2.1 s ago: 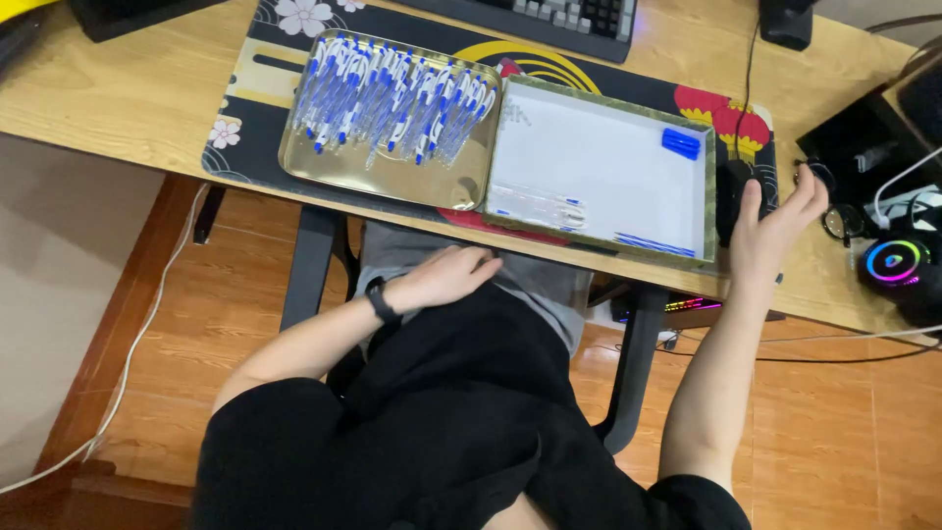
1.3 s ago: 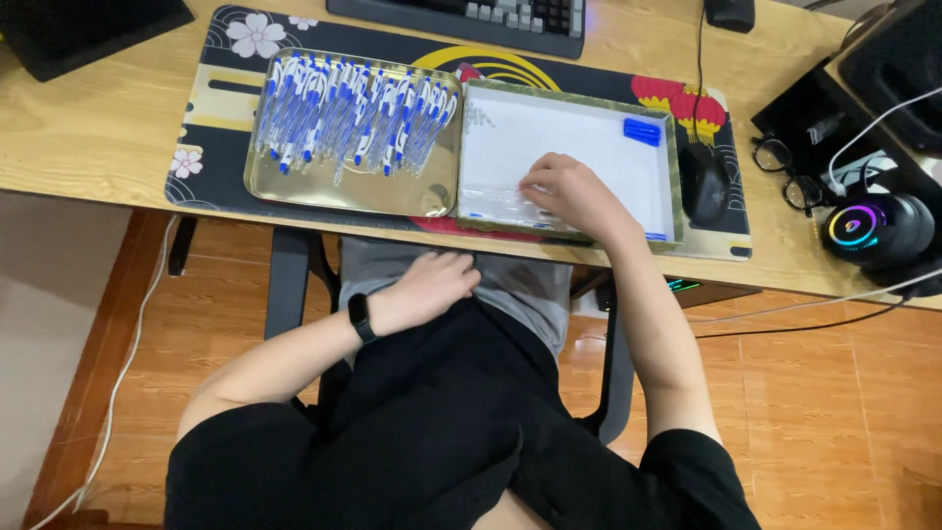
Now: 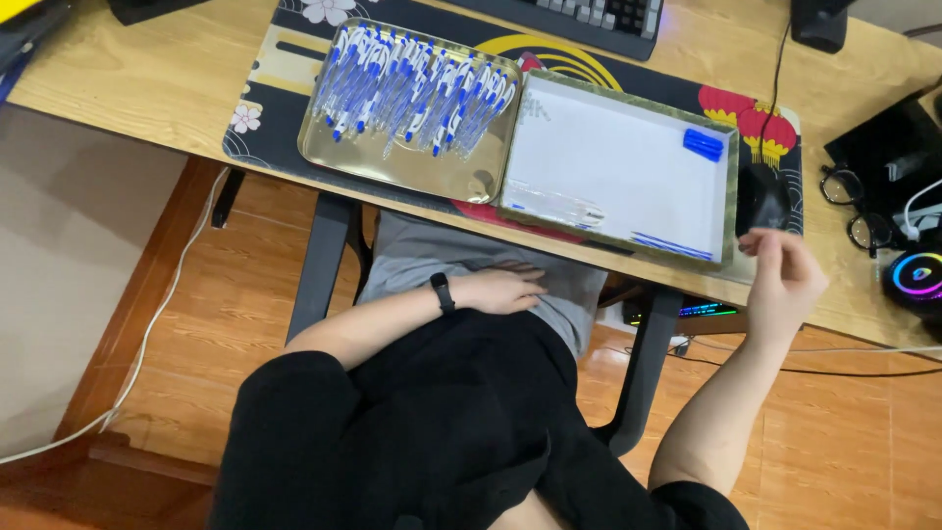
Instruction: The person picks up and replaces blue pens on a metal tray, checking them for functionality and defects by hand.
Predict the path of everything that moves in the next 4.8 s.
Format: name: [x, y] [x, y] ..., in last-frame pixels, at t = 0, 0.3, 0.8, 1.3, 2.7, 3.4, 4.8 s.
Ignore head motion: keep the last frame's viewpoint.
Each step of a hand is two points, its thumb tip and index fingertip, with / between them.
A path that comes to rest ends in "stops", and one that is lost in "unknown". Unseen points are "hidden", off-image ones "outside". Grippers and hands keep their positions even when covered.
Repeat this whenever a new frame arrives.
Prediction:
black computer mouse: [761, 203] [764, 204] [769, 212] [790, 220] [797, 222] [799, 228] [778, 237]
clear pen barrel with white clip: hidden [520, 301] [529, 226] [516, 229] stops
left hand: [538, 302]/[549, 292] [524, 306]/[522, 296] [543, 238]/[547, 225] [534, 237]/[510, 248] [538, 237]/[512, 247] [537, 235]/[506, 245] [536, 240]/[537, 244]
right hand: [770, 237]/[745, 236] [760, 208]/[789, 193] [756, 221]/[789, 187] [769, 231]/[810, 203] [779, 226]/[815, 206] [783, 230]/[819, 211] [526, 145]/[531, 127]

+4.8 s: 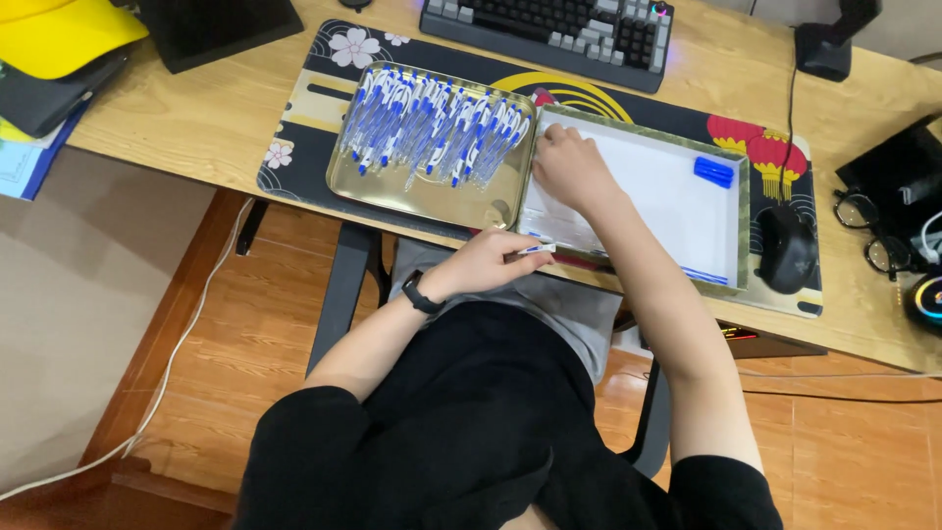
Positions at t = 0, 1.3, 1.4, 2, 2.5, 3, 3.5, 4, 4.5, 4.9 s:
clear pen barrel with white clip: [530, 250] [534, 266] [539, 272] [562, 266] [547, 248] [548, 248] [548, 247] [548, 244] [563, 259] [560, 268]
blue ink refill: hidden hidden hidden hidden hidden hidden [688, 273] [682, 267] [624, 265] [611, 270]
small metal spring: hidden [580, 162] [585, 163] [595, 252] [585, 248] [583, 247] hidden hidden hidden hidden
left hand: [549, 258]/[550, 262] [551, 278]/[563, 266] [549, 287]/[565, 273] [555, 269]/[570, 271] [551, 258]/[555, 243] [551, 256]/[557, 242] [558, 258]/[563, 249] [555, 255]/[562, 241] [553, 270]/[587, 249] [565, 272]/[598, 261]
right hand: [538, 167]/[543, 150] [590, 173]/[580, 157] [598, 181]/[586, 160] [600, 248]/[603, 239] [591, 251]/[594, 240] [587, 256]/[586, 241] [673, 259]/[680, 256] [683, 267]/[686, 274] [647, 268]/[634, 264] [638, 274]/[626, 271]

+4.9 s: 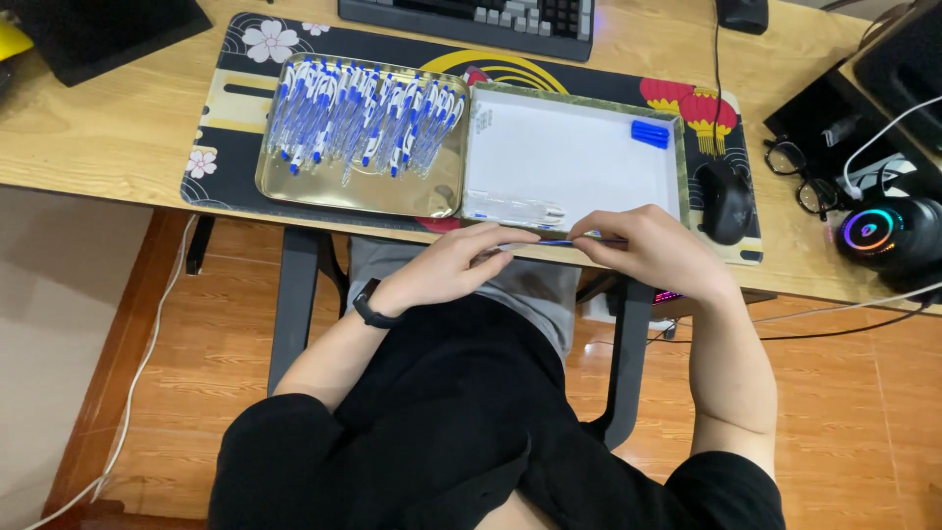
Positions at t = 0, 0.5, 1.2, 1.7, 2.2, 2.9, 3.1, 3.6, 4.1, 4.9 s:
clear pen barrel with white clip: [503, 247] [488, 246] [487, 242] [491, 238] [490, 240] [487, 239] [486, 236] [486, 241] [489, 241] [482, 247]
blue ink refill: [553, 243] [531, 243] hidden hidden hidden hidden hidden hidden hidden hidden
blue pen push-button cap: hidden hidden hidden hidden hidden hidden hidden hidden [640, 134] [548, 236]
left hand: [509, 251]/[539, 236] [507, 249]/[527, 237] [505, 246]/[520, 231] [503, 244]/[521, 229] [504, 245]/[521, 231] [500, 245]/[513, 232] [493, 245]/[510, 227] [495, 246]/[513, 230] [497, 248]/[516, 230] [500, 245]/[522, 232]
right hand: [580, 244]/[569, 243] [571, 242]/[559, 239] [599, 197]/[586, 165] [716, 178]/[740, 160] [710, 189]/[738, 167] [677, 148]/[671, 148] [552, 210]/[547, 199] [547, 203]/[544, 192] [648, 153]/[651, 141] [557, 237]/[566, 224]

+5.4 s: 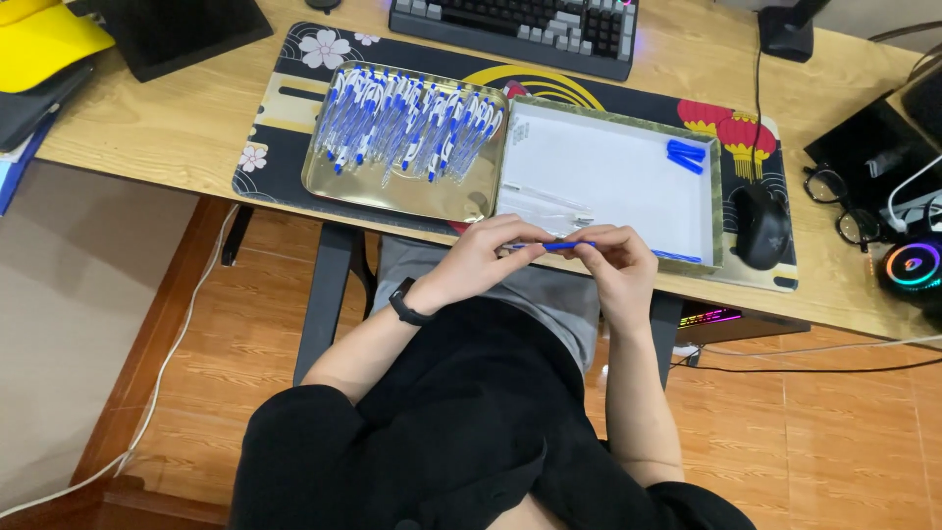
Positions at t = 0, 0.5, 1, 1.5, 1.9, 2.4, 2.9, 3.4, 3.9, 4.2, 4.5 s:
black computer mouse: [760, 227] [760, 227] [760, 227] [757, 208] stops
clear pen barrel with white clip: [518, 247] [516, 247] [512, 244] [527, 244] [523, 248] [519, 255] [517, 246] [512, 251] [516, 233] [521, 217] [509, 208]
blue pen push-button cap: [561, 246] [552, 244] [543, 232] [522, 197] [521, 204] [522, 202] [507, 199] [517, 194] [496, 181] [480, 176] [482, 155]
left hand: [547, 249]/[556, 240] [543, 250]/[551, 240] [530, 237]/[551, 228] [523, 228]/[531, 174] [522, 225]/[531, 196] [519, 216]/[531, 201] [511, 214]/[519, 199] [515, 214]/[528, 206] [500, 194]/[513, 188] [502, 197]/[510, 182] [498, 186]/[493, 147]
right hand: [576, 244]/[587, 240] [561, 246]/[573, 244] [716, 196]/[695, 197] [748, 201]/[774, 193] [744, 207]/[779, 186] [744, 206]/[778, 188] [743, 206]/[777, 196] [743, 205]/[774, 192] stops

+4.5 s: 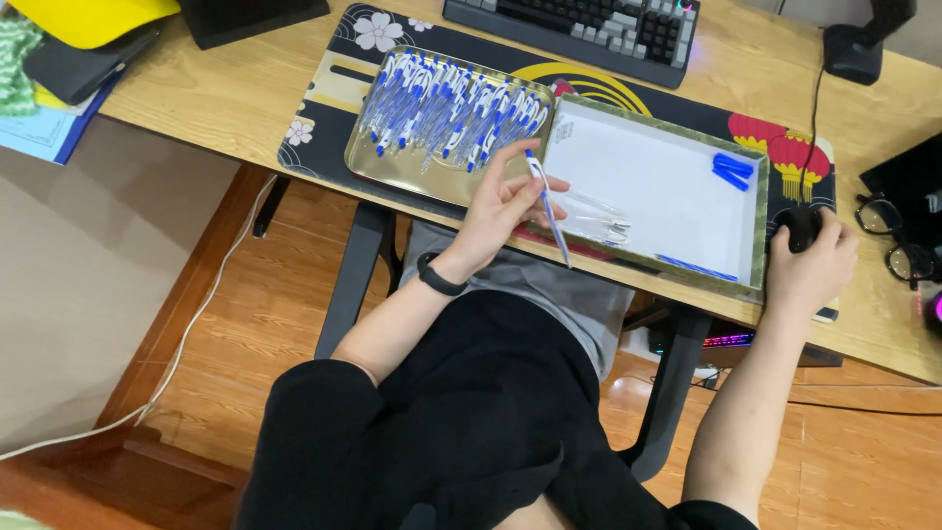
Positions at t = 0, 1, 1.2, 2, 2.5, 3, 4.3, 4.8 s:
clear pen barrel with white clip: [549, 209] [603, 145] [599, 148] [590, 159] [465, 85] hidden hidden hidden
blue pen push-button cap: [528, 153] [558, 108] [569, 97] [567, 102] [480, 53] hidden hidden hidden
clear pen barrel with white clip: hidden hidden hidden hidden hidden [578, 202] [589, 210] [618, 171]
left hand: [541, 186]/[540, 146] [596, 129]/[600, 104] [595, 128]/[574, 75] [592, 136]/[579, 89] [479, 81]/[478, 58] [492, 82]/[472, 59] [579, 207]/[583, 203] [600, 183]/[599, 178]

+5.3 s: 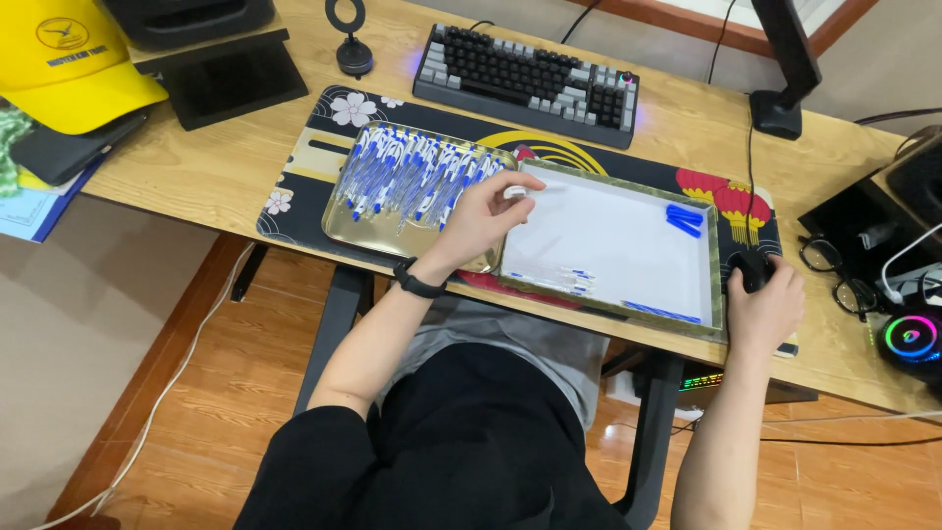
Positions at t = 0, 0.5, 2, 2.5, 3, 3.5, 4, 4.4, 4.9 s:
clear pen barrel with white clip: [527, 193] [512, 192] [531, 243] [523, 239] [513, 240] [518, 243] [512, 246] [514, 249] [505, 242]
small metal spring: hidden hidden hidden hidden hidden [559, 201] [545, 246] [550, 266] [545, 207]
left hand: [530, 203]/[542, 188] [517, 202]/[529, 171] [524, 245]/[539, 225] [519, 248]/[532, 230] [505, 248]/[521, 231] [511, 250]/[526, 234] [509, 255]/[519, 239] [510, 256]/[522, 240] [503, 250]/[513, 232]
right hand: [739, 271]/[772, 262] [739, 272]/[772, 261] [638, 246]/[638, 239] [543, 207]/[542, 184] [537, 194]/[536, 181] [560, 187]/[561, 176] [539, 260]/[545, 241] [547, 282]/[549, 260] [544, 217]/[546, 199]

